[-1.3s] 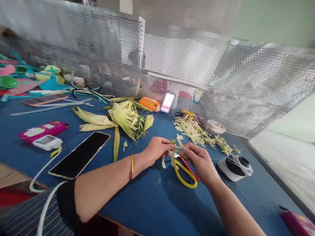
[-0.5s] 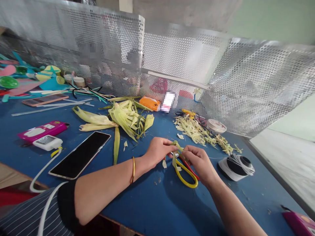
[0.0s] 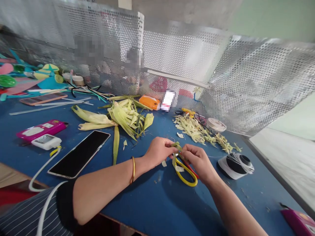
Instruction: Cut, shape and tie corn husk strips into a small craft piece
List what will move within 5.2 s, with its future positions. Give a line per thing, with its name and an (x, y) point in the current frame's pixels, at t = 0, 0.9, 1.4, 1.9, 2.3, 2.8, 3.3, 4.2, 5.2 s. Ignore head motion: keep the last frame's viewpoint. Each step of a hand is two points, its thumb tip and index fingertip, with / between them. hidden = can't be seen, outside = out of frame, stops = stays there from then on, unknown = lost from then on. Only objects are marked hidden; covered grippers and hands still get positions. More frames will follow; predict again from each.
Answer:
small woven piece of green corn husk strips: (177, 147) (177, 146) (177, 147) (177, 146) (179, 150) (180, 158) (176, 149) (183, 159) (185, 158)
left hand: (178, 150)/(179, 151) (176, 149)/(178, 150) (176, 151)/(179, 152) (177, 151)/(179, 152) (177, 153)/(180, 157) (176, 159)/(178, 165) (175, 149)/(179, 150) (179, 162)/(182, 165) (185, 162)/(189, 166)
right hand: (181, 152)/(187, 159) (181, 150)/(185, 158) (179, 149)/(184, 157) (180, 146)/(181, 149) (182, 148)/(179, 150) (179, 148)/(181, 153) (175, 155)/(180, 159) (185, 144)/(185, 149) (198, 136)/(197, 141)

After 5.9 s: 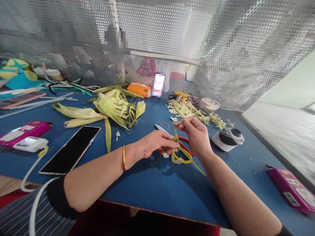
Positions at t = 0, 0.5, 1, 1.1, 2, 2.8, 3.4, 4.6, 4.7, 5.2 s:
small woven piece of green corn husk strips: (176, 140) (175, 142) (167, 130) (166, 131) (161, 125) (166, 125) (166, 127) (173, 135) (171, 130) (169, 127)
left hand: (181, 145)/(177, 150) (182, 148)/(176, 153) (173, 130)/(168, 136) (173, 130)/(167, 136) (168, 122)/(166, 127) (168, 120)/(168, 127) (171, 128)/(168, 130) (178, 139)/(176, 142) (174, 132)/(175, 134) (173, 130)/(174, 130)
right hand: (184, 119)/(184, 124) (181, 119)/(179, 124) (173, 132)/(172, 139) (175, 130)/(172, 135) (162, 146)/(169, 151) (170, 130)/(170, 136) (169, 132)/(173, 142) (179, 124)/(179, 126) (181, 123)/(180, 124) (166, 134)/(166, 139)

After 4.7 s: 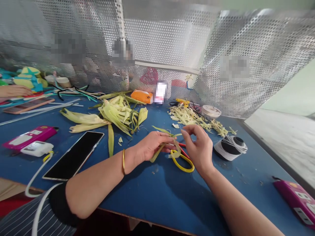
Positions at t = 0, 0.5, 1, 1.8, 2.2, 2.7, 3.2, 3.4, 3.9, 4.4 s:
small woven piece of green corn husk strips: (173, 138) (171, 134) (170, 135) (168, 132) (168, 132) (169, 133) (175, 142) (176, 143) (175, 147) (175, 151)
left hand: (177, 140)/(177, 142) (175, 138)/(176, 137) (173, 137)/(175, 137) (173, 136)/(171, 134) (170, 133)/(168, 133) (169, 132)/(168, 131) (179, 141)/(176, 144) (178, 143)/(175, 146) (179, 145)/(178, 151) (179, 154)/(178, 158)
right hand: (183, 131)/(182, 132) (168, 141)/(168, 147) (169, 145)/(172, 150) (171, 139)/(173, 146) (174, 140)/(178, 148) (170, 140)/(175, 148) (176, 134)/(180, 142) (177, 133)/(182, 141) (176, 136)/(176, 141) (172, 139)/(177, 146)

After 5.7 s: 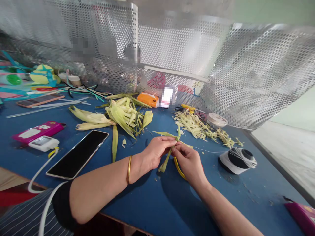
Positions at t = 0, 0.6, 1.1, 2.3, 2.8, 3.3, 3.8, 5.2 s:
small woven piece of green corn husk strips: (178, 140) (177, 140) (178, 142) (177, 140) (175, 140) (174, 140) (172, 135) (184, 138)
left hand: (180, 143)/(180, 141) (178, 143)/(178, 139) (177, 143)/(180, 141) (175, 140)/(177, 143) (177, 141)/(178, 142) (176, 141)/(176, 142) (171, 135)/(175, 136) (178, 146)/(180, 139)
right hand: (172, 148)/(174, 156) (174, 152)/(178, 159) (186, 137)/(187, 144) (179, 144)/(176, 143) (175, 146)/(175, 144) (180, 144)/(180, 146) (184, 141)/(183, 148) (186, 139)/(183, 140)

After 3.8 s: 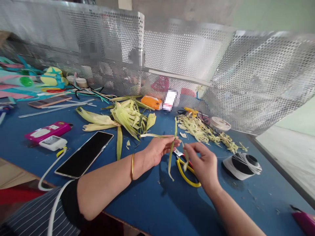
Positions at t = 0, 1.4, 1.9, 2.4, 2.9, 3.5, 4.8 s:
small woven piece of green corn husk strips: (176, 138) (188, 141) (181, 146) (178, 141) (179, 145) (183, 159) (175, 147)
left hand: (175, 138)/(179, 139) (181, 149)/(184, 142) (187, 144)/(186, 149) (179, 139)/(182, 139) (180, 145)/(181, 142) (191, 155)/(190, 162) (180, 142)/(180, 148)
right hand: (187, 145)/(187, 151) (189, 142)/(187, 143) (185, 146)/(179, 147) (182, 148)/(184, 157) (184, 154)/(189, 164) (185, 146)/(185, 152) (179, 154)/(175, 155)

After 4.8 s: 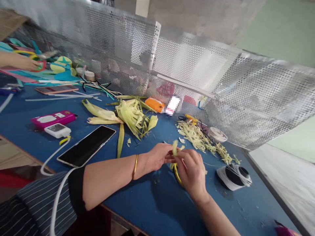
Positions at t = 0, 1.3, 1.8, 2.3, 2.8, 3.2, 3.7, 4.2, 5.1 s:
small woven piece of green corn husk strips: (175, 150) (179, 151) (183, 154) (182, 154) (179, 146) (180, 148) (181, 149) (182, 150) (180, 154)
left hand: (180, 146)/(180, 151) (182, 149)/(180, 153) (183, 156)/(185, 159) (185, 158)/(183, 154) (177, 146)/(177, 146) (179, 151)/(180, 151) (180, 150)/(180, 150) (181, 151)/(181, 151) (180, 157)/(182, 156)
right hand: (178, 156)/(174, 158) (183, 151)/(180, 152) (185, 149)/(190, 160) (184, 148)/(185, 158) (185, 156)/(183, 150) (200, 145)/(196, 150) (186, 154)/(189, 161) (184, 154)/(188, 161) (184, 150)/(182, 154)

